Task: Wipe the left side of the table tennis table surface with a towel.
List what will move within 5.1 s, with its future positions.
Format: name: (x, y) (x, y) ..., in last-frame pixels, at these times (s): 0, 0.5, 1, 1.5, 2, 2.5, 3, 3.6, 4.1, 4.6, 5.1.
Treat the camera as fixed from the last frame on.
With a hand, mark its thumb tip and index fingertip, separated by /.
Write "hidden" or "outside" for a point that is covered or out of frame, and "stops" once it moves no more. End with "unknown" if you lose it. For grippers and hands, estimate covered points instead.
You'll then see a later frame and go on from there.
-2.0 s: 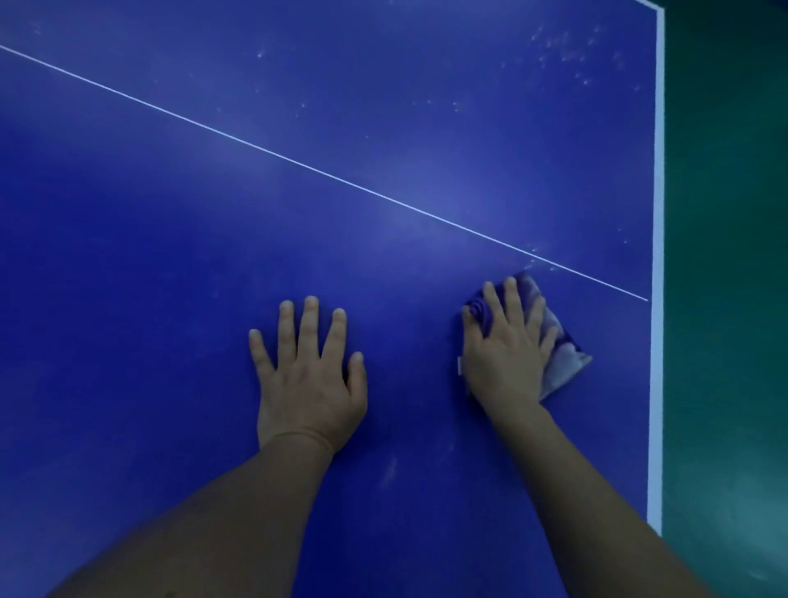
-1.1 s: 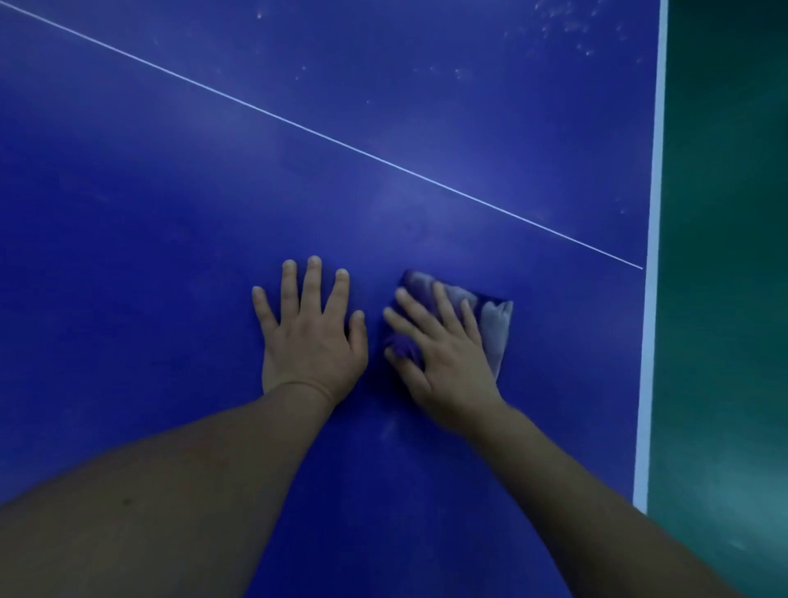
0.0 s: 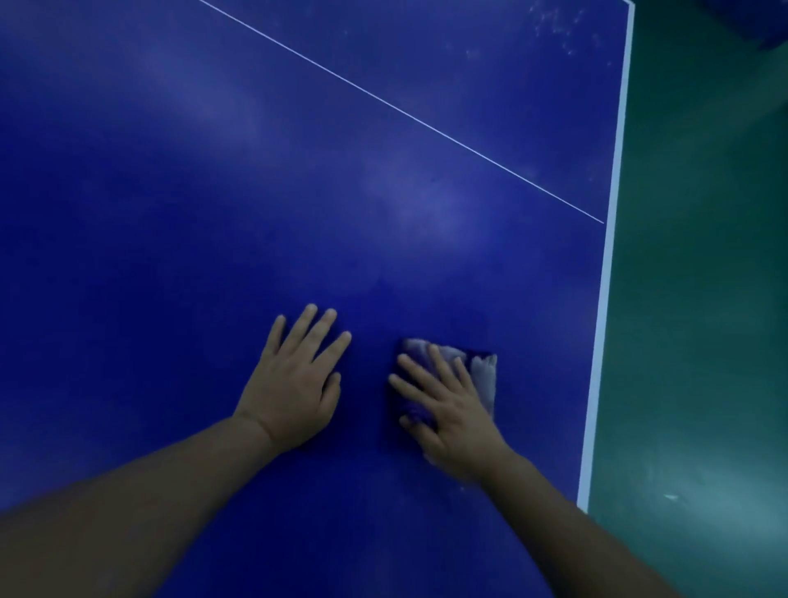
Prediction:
purple and grey towel: (448, 385) (439, 452) (425, 494) (397, 551) outside outside outside outside (513, 572) outside outside
left hand: (336, 372)/(340, 335) (308, 475)/(310, 424) (302, 519)/(283, 463) (298, 522)/(287, 464) (264, 562)/(263, 495) outside/(229, 535) outside/(235, 535) outside outside outside outside
right hand: (404, 408)/(395, 367) (391, 487)/(375, 443) (383, 559)/(357, 504) outside/(332, 567) outside outside outside outside outside outside outside

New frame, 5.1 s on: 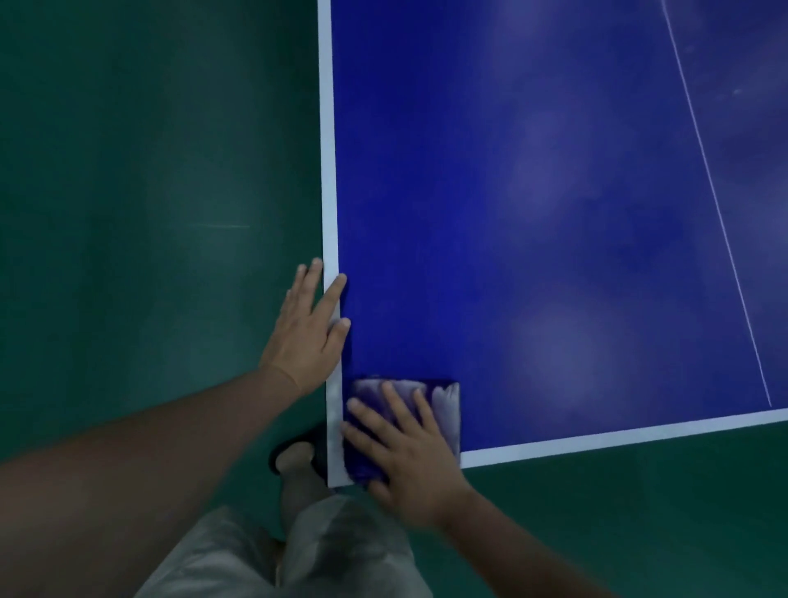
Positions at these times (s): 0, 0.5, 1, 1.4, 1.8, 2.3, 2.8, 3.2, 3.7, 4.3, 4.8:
purple and grey towel: (403, 430) (445, 410) (478, 436) (536, 330) (536, 318) (563, 334) (582, 334) (626, 369) (620, 398) (692, 344) (672, 354)
left hand: (343, 314)/(335, 273) (348, 357)/(335, 319) (382, 376)/(354, 336) (406, 397)/(398, 358) (474, 362)/(453, 325) (475, 351)/(456, 318) (492, 355)/(466, 322) (489, 354)/(469, 320) (524, 367)/(503, 331) (590, 348)/(558, 319) (600, 357)/(569, 328)
right hand: (361, 477)/(344, 422) (398, 440)/(390, 394) (441, 475)/(421, 427) (487, 324)/(491, 292) (494, 328)/(484, 293) (516, 347)/(508, 313) (537, 352)/(528, 318) (584, 397)/(569, 360) (580, 431)/(568, 388) (655, 336)/(644, 310) (651, 394)/(626, 359)

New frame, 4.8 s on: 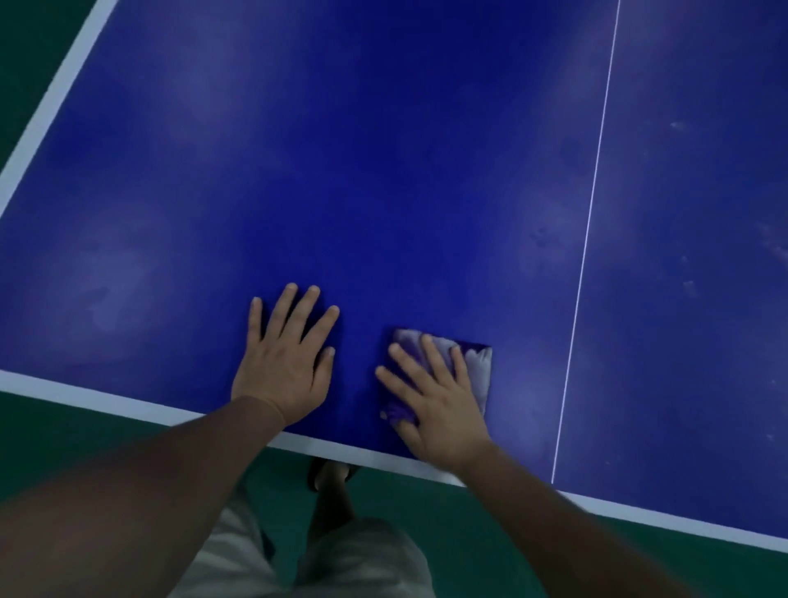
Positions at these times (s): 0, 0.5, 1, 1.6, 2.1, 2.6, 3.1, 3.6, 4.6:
purple and grey towel: (437, 379) (448, 397) (487, 407) (526, 383) (497, 449) (542, 464) (615, 438) (611, 402) (593, 380)
left hand: (329, 347)/(326, 309) (341, 356)/(338, 315) (379, 384)/(362, 341) (417, 389)/(398, 344) (422, 389)/(410, 343) (433, 408)/(433, 375) (516, 387)/(497, 348) (515, 390)/(495, 352) (514, 392)/(495, 355)
right hand: (393, 415)/(383, 366) (399, 426)/(394, 382) (437, 434)/(432, 391) (476, 402)/(472, 362) (441, 472)/(444, 421) (488, 474)/(493, 429) (567, 446)/(569, 404) (564, 411)/(560, 375) (552, 395)/(539, 365)

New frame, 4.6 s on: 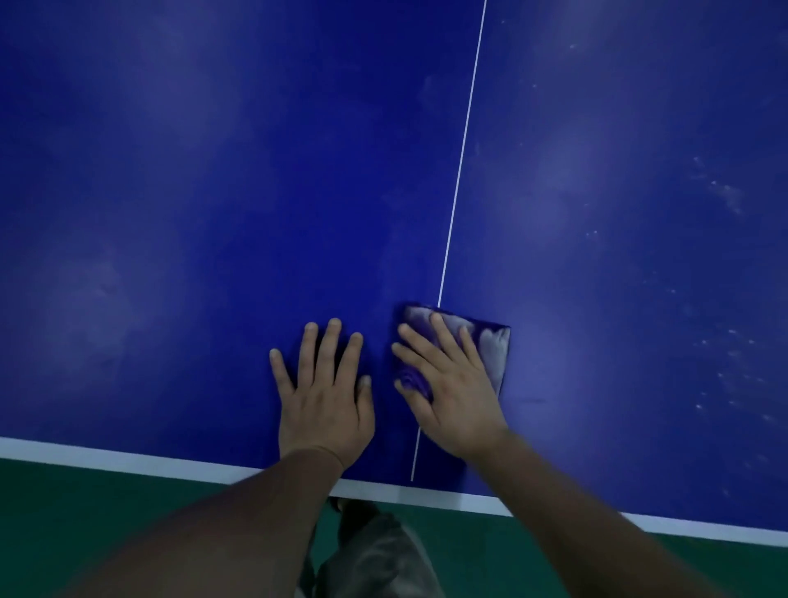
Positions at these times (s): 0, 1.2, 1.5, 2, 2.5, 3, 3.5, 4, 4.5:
purple and grey towel: (453, 356) (555, 429) (565, 463) (570, 424) (570, 422) (590, 452) (667, 449) (717, 453) (726, 454)
left hand: (362, 378)/(348, 337) (374, 390)/(366, 338) (473, 430)/(459, 382) (493, 423)/(454, 384) (505, 432)/(475, 385) (520, 454)/(501, 403) (619, 459)/(594, 408) (642, 437)/(611, 397) (661, 449)/(622, 404)
right hand: (400, 378)/(395, 344) (497, 419)/(505, 382) (511, 484)/(511, 436) (524, 442)/(523, 395) (521, 437)/(522, 391) (538, 454)/(541, 413) (619, 446)/(613, 407) (670, 454)/(662, 417) (682, 464)/(672, 424)

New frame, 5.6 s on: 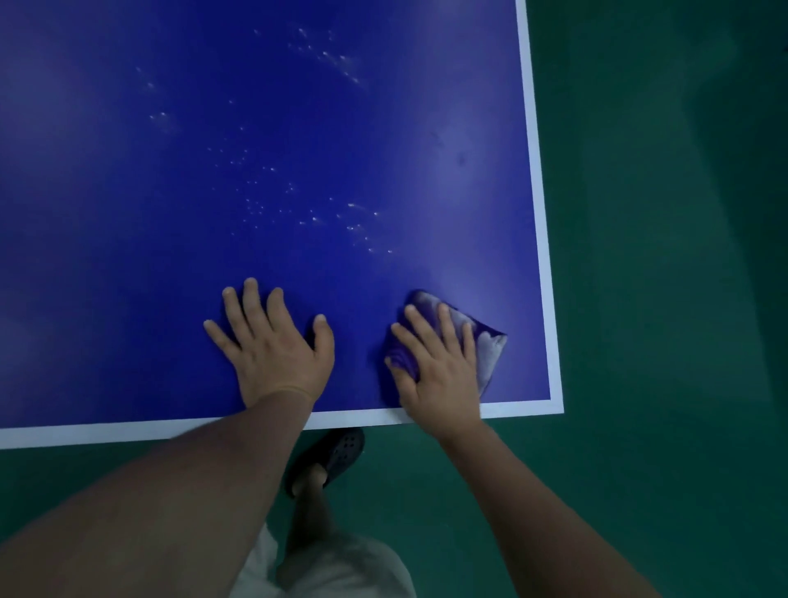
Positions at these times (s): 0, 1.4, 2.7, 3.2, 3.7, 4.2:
purple and grey towel: (445, 348) (524, 353) (489, 207) (472, 250) (434, 243) (393, 254)
left hand: (316, 320)/(272, 298) (378, 336)/(346, 320) (401, 326)/(355, 327) (400, 323)/(352, 328) (338, 330)/(297, 356) (335, 330)/(294, 353)
right hand: (394, 358)/(397, 324) (502, 399)/(474, 363) (478, 235)/(441, 219) (484, 272)/(451, 272) (428, 265)/(414, 249) (382, 288)/(366, 278)

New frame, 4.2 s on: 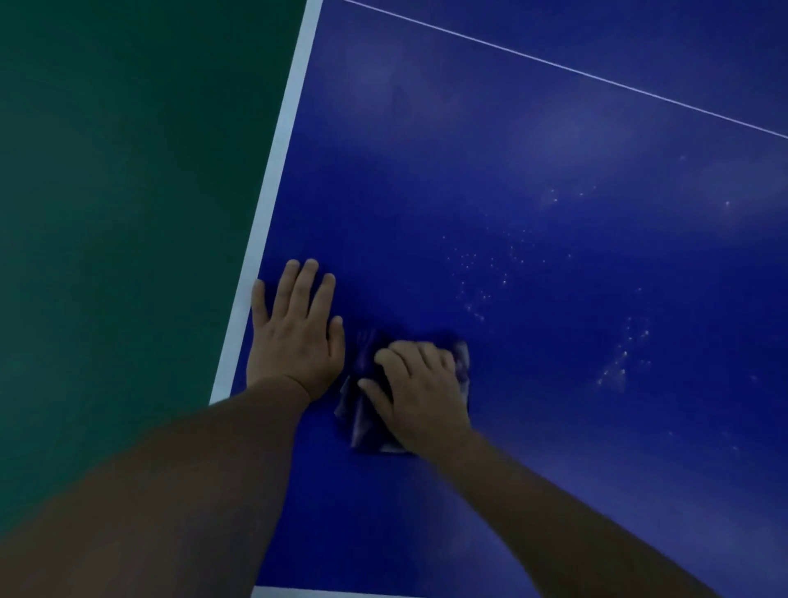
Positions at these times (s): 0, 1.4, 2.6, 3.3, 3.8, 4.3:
purple and grey towel: (406, 392) (462, 277) (482, 89) (570, 142) (598, 139) (605, 149)
left hand: (335, 316)/(322, 274) (397, 181)/(390, 154) (418, 165)/(398, 143) (427, 172)/(418, 152) (455, 230)/(428, 193) (456, 226)/(429, 194)
right hand: (371, 372)/(384, 358) (428, 260)/(448, 257) (468, 39)/(486, 48) (575, 91)/(590, 106) (604, 89)/(614, 99) (596, 108)/(606, 107)

